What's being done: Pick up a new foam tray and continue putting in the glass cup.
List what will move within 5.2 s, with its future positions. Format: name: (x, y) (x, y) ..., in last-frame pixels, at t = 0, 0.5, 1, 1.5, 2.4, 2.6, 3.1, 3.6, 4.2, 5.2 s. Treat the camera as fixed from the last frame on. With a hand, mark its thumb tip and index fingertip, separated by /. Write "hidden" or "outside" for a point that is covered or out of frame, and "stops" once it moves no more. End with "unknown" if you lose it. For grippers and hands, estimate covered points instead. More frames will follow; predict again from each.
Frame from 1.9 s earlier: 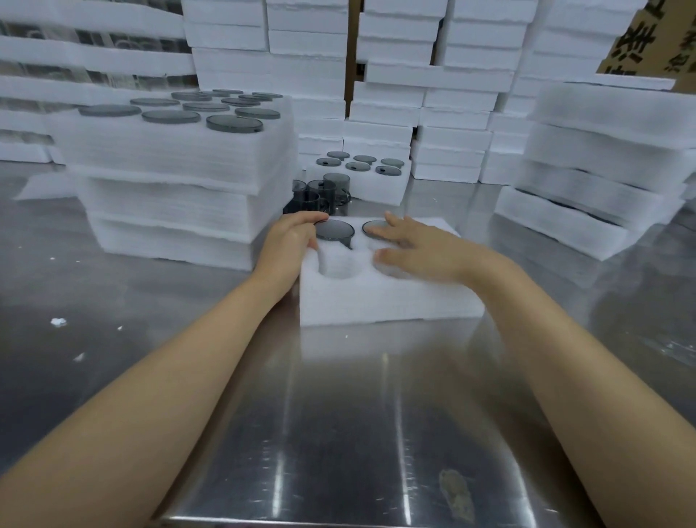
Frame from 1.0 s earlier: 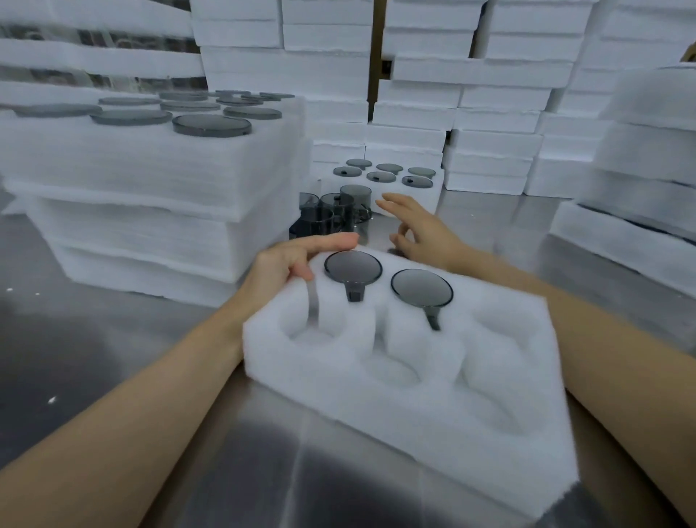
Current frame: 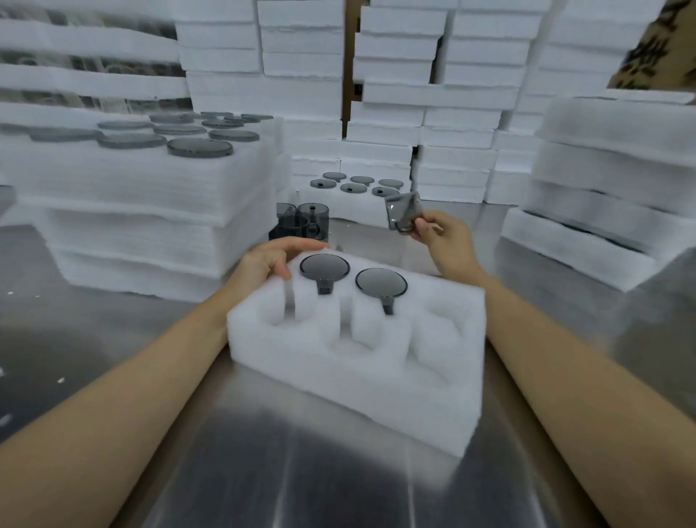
white foam tray with six slots: (364, 332) (377, 312) (377, 310) (377, 309) (378, 309) (378, 309) (372, 340) (375, 352) (372, 356) (392, 309)
smoky glass cup with handle: (402, 212) (450, 231) (425, 252) (424, 256) (413, 267) (414, 268) (443, 307) (436, 321) (451, 321) (424, 259)
smoky glass cup with handle: (313, 220) (313, 220) (313, 220) (313, 220) (313, 220) (313, 220) (313, 220) (313, 220) (414, 219) (335, 268)
left hand: (283, 278)/(322, 251) (282, 273)/(308, 251) (282, 274)/(309, 250) (284, 271)/(311, 253) (286, 273)/(313, 250) (283, 277)/(312, 253) (281, 284)/(318, 252) (284, 286)/(334, 250) (283, 283)/(319, 237) (307, 288)/(323, 235)
right hand: (421, 224)/(415, 222) (468, 237)/(462, 238) (444, 256)/(440, 261) (434, 260)/(425, 219) (414, 267)/(400, 249) (408, 275)/(401, 252) (450, 250)/(440, 238) (347, 236)/(324, 201) (415, 230)/(418, 228) (345, 258)/(355, 274)

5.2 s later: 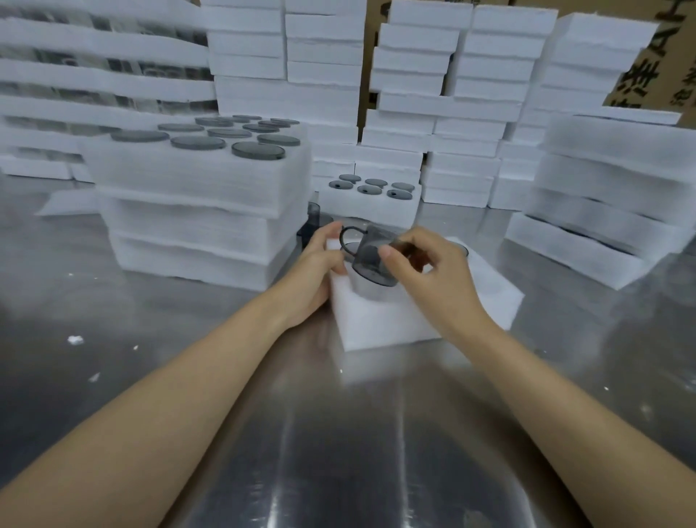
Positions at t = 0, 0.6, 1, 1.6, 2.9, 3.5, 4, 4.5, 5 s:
white foam tray with six slots: (413, 296) (416, 293) (419, 293) (419, 291) (408, 332) (398, 335) (407, 298) stops
smoky glass cup with handle: (457, 250) (457, 250) (457, 250) (457, 250) (476, 300) (473, 304) (453, 254) (449, 252) (446, 251)
smoky glass cup with handle: (376, 256) (372, 270) (371, 278) (365, 289) (329, 297) (321, 299) (358, 289) (364, 290) (364, 289)
smoky glass cup with handle: hidden (323, 225) (323, 225) (323, 225) (323, 225) (394, 213) (543, 231) (441, 269) (417, 285)
left hand: (343, 275)/(351, 230) (347, 234)/(377, 243) (357, 264)/(364, 230) (359, 274)/(369, 237) (332, 273)/(375, 245) (323, 276)/(357, 243) (334, 270)/(338, 234) (337, 271)/(352, 238) (337, 270)/(356, 242)
right hand: (381, 248)/(389, 262) (355, 276)/(384, 290) (359, 278)/(389, 295) (339, 298)/(345, 252) (354, 243)/(340, 211) (392, 222)/(399, 220) (558, 223)/(537, 225) (418, 275)/(422, 233) (392, 275)/(393, 249)

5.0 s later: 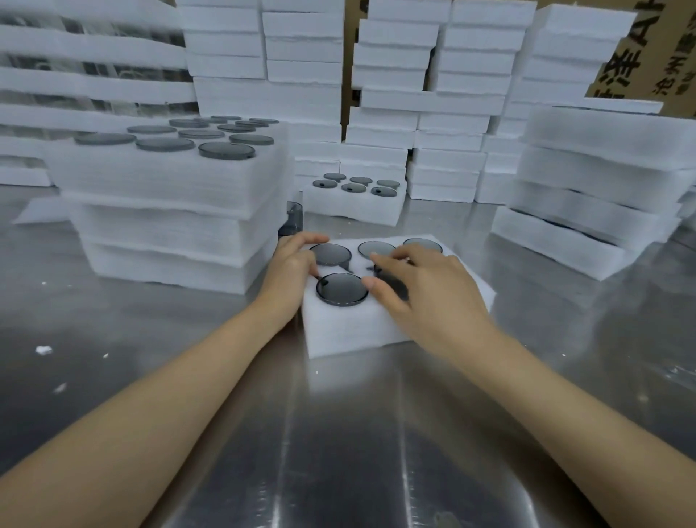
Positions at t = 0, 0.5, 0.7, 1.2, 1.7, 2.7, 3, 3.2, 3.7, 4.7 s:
white foam tray with six slots: (386, 294) (388, 293) (389, 311) (389, 323) (386, 309) (387, 299) (379, 289) (375, 286) (376, 285) (380, 284)
smoky glass cup with handle: (422, 246) (422, 246) (440, 268) (451, 291) (446, 283) (416, 247) (409, 240) stops
smoky glass cup with handle: (341, 288) (341, 288) (323, 297) (304, 308) (312, 295) (341, 295) (332, 279) stops
smoky glass cup with handle: (394, 282) (399, 283) (390, 303) (374, 334) (370, 322) (398, 287) (388, 274) stops
smoky glass cup with handle: (289, 226) (289, 226) (289, 226) (289, 226) (314, 220) (498, 227) (456, 235) (452, 250) (447, 244) (440, 260)
left hand: (314, 270)/(334, 241) (311, 275)/(333, 237) (299, 278)/(336, 242) (326, 258)/(346, 244) (310, 268)/(349, 237) (303, 267)/(304, 227) (302, 260)/(303, 225) (298, 260)/(300, 226) (299, 258)/(311, 230) (319, 240)/(312, 230)
right hand: (367, 273)/(370, 247) (441, 221)/(417, 238) (527, 243)/(510, 236) (342, 243)/(328, 211) (311, 235)/(295, 203) (491, 228)/(495, 249) (449, 253)/(457, 251) (445, 267)/(452, 262) (453, 254)/(442, 235) (435, 252)/(425, 232)

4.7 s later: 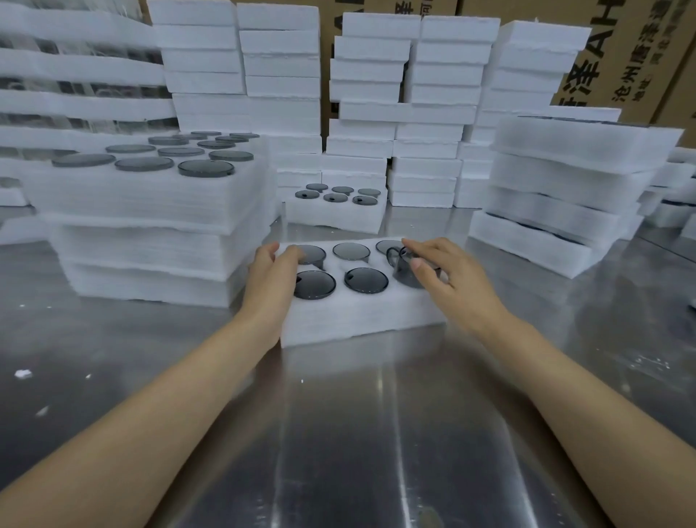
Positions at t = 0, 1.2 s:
white foam tray with six slots: (362, 291) (355, 275)
smoky glass cup with handle: (313, 284) (300, 275)
left hand: (301, 251)/(294, 241) (355, 281)/(343, 265)
right hand: (413, 258)/(404, 239) (364, 291)/(370, 261)

